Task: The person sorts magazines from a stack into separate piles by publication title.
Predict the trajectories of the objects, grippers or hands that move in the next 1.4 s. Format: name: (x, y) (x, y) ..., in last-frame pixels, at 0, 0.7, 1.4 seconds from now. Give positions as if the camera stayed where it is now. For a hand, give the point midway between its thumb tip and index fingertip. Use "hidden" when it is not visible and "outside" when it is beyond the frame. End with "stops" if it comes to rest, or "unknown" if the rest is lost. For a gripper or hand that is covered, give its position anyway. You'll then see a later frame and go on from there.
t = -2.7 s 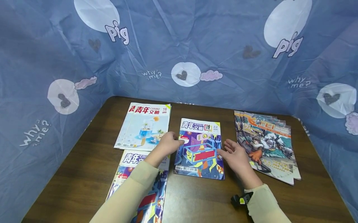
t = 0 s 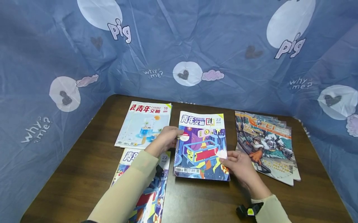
bundle of purple-covered magazines: (202, 144) (183, 165) (159, 193)
left hand: (182, 131) (167, 137) (145, 158)
right hand: (217, 154) (200, 174) (178, 201)

